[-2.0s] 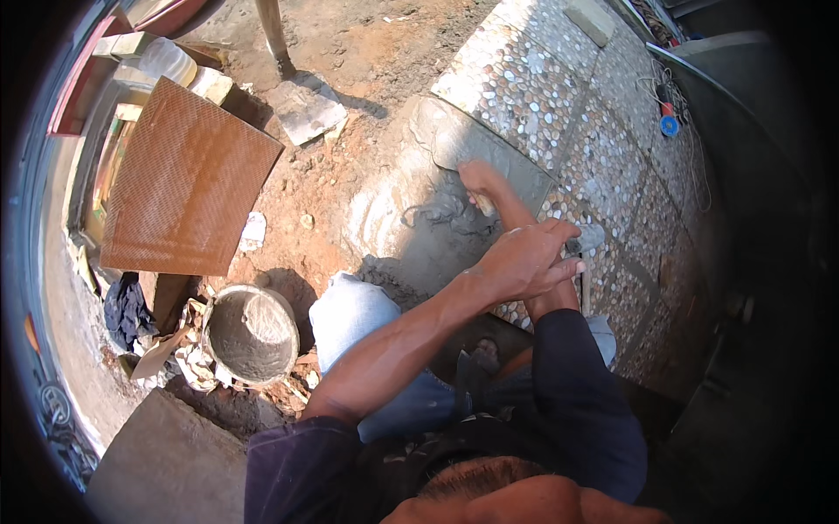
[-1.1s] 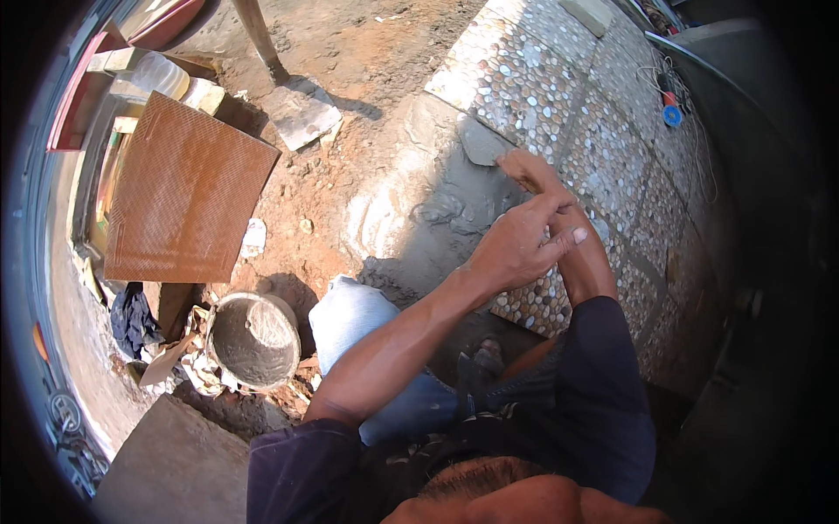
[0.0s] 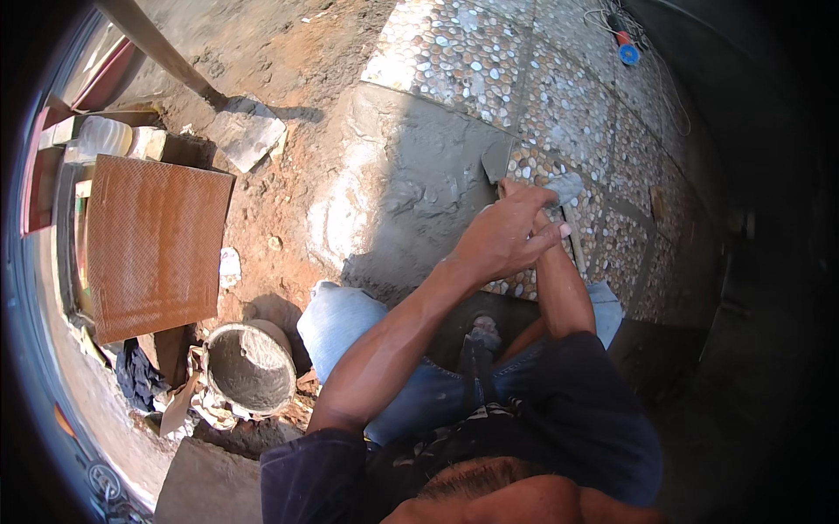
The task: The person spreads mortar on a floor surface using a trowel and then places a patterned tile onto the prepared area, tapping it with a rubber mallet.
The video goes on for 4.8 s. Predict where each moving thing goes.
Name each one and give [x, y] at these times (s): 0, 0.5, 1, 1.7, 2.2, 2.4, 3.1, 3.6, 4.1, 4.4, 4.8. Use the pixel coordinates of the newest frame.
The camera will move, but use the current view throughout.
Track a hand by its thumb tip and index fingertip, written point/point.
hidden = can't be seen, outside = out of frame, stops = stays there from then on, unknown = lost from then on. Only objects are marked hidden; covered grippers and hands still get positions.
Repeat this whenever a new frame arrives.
metal trowel with wooden handle: [497, 170] [436, 149] [380, 138] [390, 172] [444, 180] [418, 222] [432, 202] [412, 230] [397, 204] [421, 167] [387, 216]
left hand: [564, 230]/[549, 197] [561, 231]/[547, 198] [565, 228]/[550, 194] [563, 230]/[550, 197] [562, 234]/[549, 201] [571, 239]/[555, 208] [570, 248]/[557, 215] [577, 255]/[565, 218] [566, 252]/[550, 214] [569, 250]/[554, 211] [565, 246]/[549, 206]
right hand: [495, 192]/[499, 191] [442, 160]/[441, 174] [383, 148]/[393, 161] [413, 175]/[424, 169] [462, 204]/[465, 202] [432, 235]/[434, 250] [451, 206]/[463, 197] [431, 234]/[442, 228] [417, 209]/[426, 211] [432, 179]/[443, 181] [403, 224]/[415, 225]

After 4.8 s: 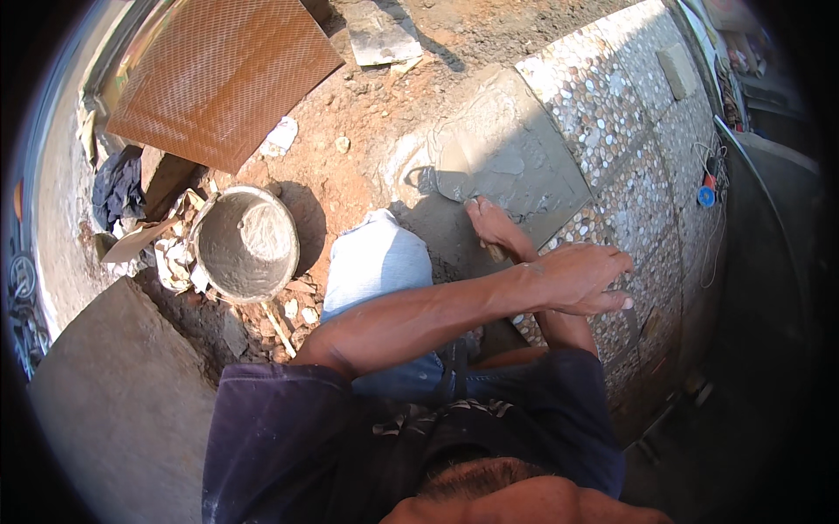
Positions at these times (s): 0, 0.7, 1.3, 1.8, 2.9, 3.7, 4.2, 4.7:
metal trowel with wooden handle: [460, 189] [481, 181] [471, 156] [465, 187] [470, 205] [538, 215] [474, 242] [510, 197]
left hand: [623, 306]/[623, 270] [623, 308]/[623, 275] [621, 309]/[621, 275] [622, 309]/[622, 275] [618, 323]/[620, 288] [642, 214]/[625, 187] [593, 129]/[579, 116] [599, 135]/[583, 121]
right hand: [471, 204]/[476, 212] [498, 195]/[507, 190] [485, 173]/[485, 188] [475, 199]/[488, 200] [486, 219]/[496, 216] [553, 227]/[551, 225] [495, 261]/[501, 254] [525, 213]/[523, 218]

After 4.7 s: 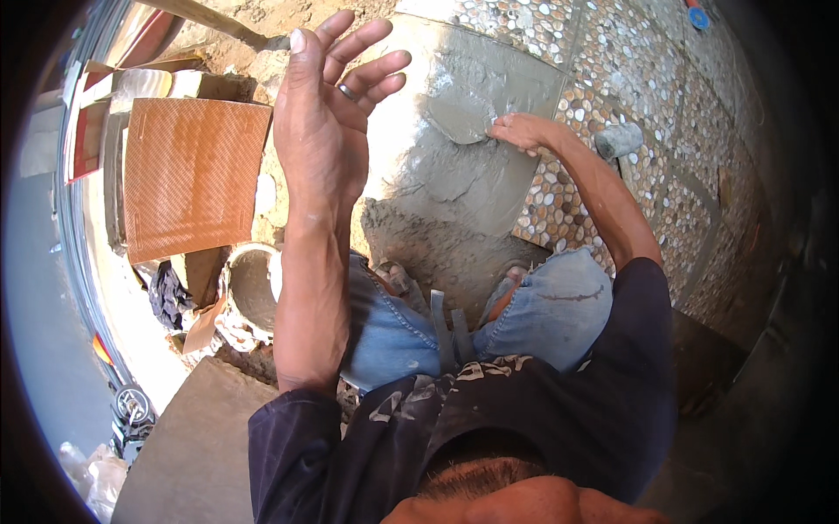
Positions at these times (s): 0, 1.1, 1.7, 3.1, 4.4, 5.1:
metal trowel with wooden handle: [472, 126] [492, 205] [494, 213] [419, 155] [505, 135] [415, 127]
left hand: [295, 37]/[350, 20] [292, 43]/[357, 24] [315, 30]/[371, 22] [532, 133]/[536, 108] [245, 69]/[307, 33] [585, 207]/[576, 146]
right hand: [493, 132]/[503, 138] [521, 220]/[528, 207] [519, 229]/[527, 216] [439, 154]/[448, 140] [520, 163]/[530, 163] [436, 142]/[446, 154]

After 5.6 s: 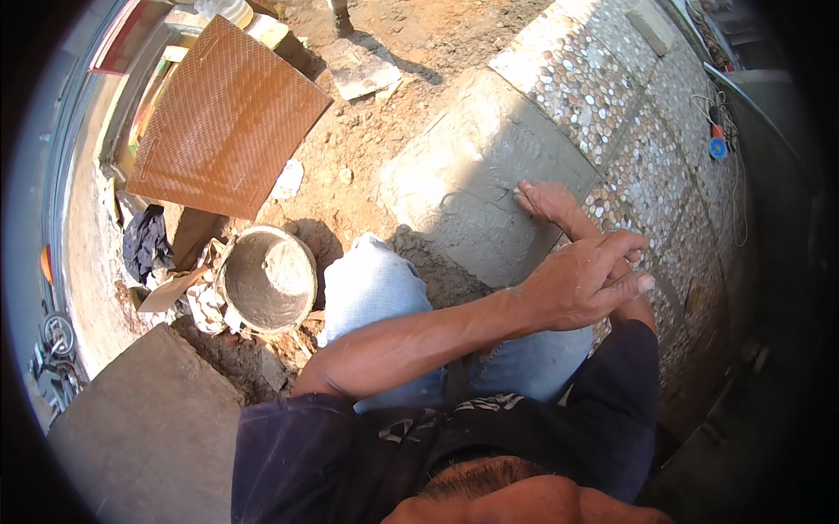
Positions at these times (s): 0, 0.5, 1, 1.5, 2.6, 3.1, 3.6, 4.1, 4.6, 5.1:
metal trowel with wooden handle: [502, 181] [484, 141] [484, 169] [505, 126] [513, 217] [539, 215] [510, 223] [542, 218] [484, 242] [514, 245]
left hand: [643, 286]/[639, 243] [642, 270]/[634, 235] [643, 260]/[637, 227] [646, 259]/[638, 231] [465, 77]/[496, 75] [500, 90]/[523, 87] [508, 90]/[527, 90] [512, 91]/[529, 92] [506, 90]/[529, 93] [506, 97]/[539, 102]
right hand: [523, 198]/[530, 192] [496, 163]/[498, 174] [505, 184]/[512, 177] [518, 145]/[525, 147] [528, 236]/[534, 236] [551, 237]/[555, 236] [533, 235]/[531, 233] [562, 236]/[560, 236] [502, 265]/[507, 261] [510, 272]/[518, 273]

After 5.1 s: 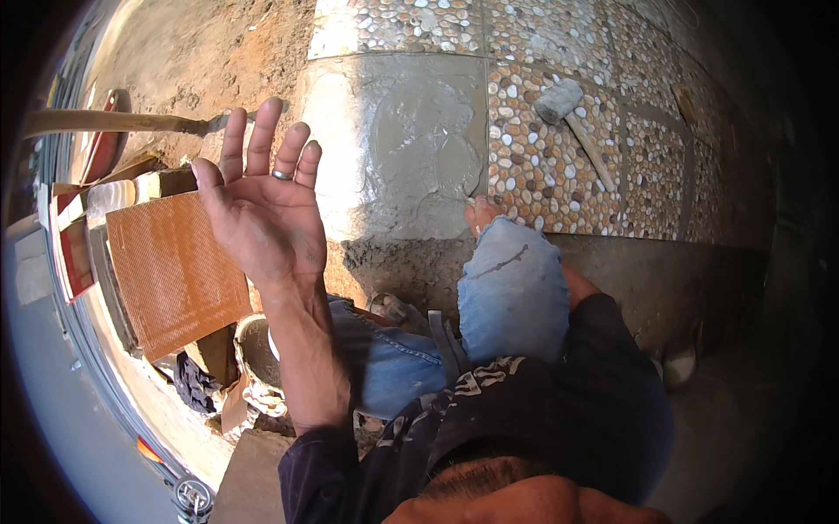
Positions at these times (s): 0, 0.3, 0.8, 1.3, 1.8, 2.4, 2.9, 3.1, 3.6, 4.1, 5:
metal trowel with wooden handle: [459, 181] [441, 208] [450, 208] [452, 216] [462, 237] [474, 222] [465, 193] [475, 198] [474, 169] [475, 167] [481, 162]
left hand: [199, 165]/[250, 112] [196, 163]/[248, 111] [197, 167]/[249, 111] [203, 166]/[256, 109] [213, 163]/[269, 100] [206, 142]/[266, 97] [206, 141]/[269, 96] [189, 155]/[250, 108] [184, 162]/[249, 106] [192, 156]/[260, 99] [205, 146]/[269, 93]
right hand: [470, 209]/[483, 202] [468, 227]/[480, 216] [469, 230]/[472, 222] [484, 263]/[481, 247] [491, 269]/[485, 253] [504, 221]/[507, 216] [491, 186]/[496, 185] [496, 181]/[501, 176] [488, 146]/[491, 131] [484, 158]/[484, 141] [498, 148]/[500, 136]

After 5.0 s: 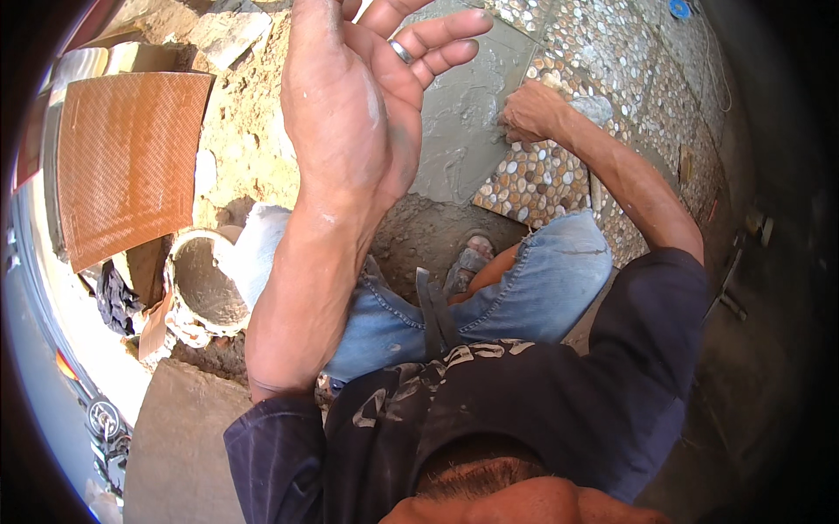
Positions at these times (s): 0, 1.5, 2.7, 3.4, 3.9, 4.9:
metal trowel with wooden handle: [498, 136] [493, 119] [488, 96] [475, 90] [491, 88] [478, 72]
right hand: [521, 130]/[528, 120] [525, 138]/[529, 128] [484, 118]/[476, 126] [471, 117]/[478, 121] [477, 109]/[473, 117] [468, 88]/[463, 96]

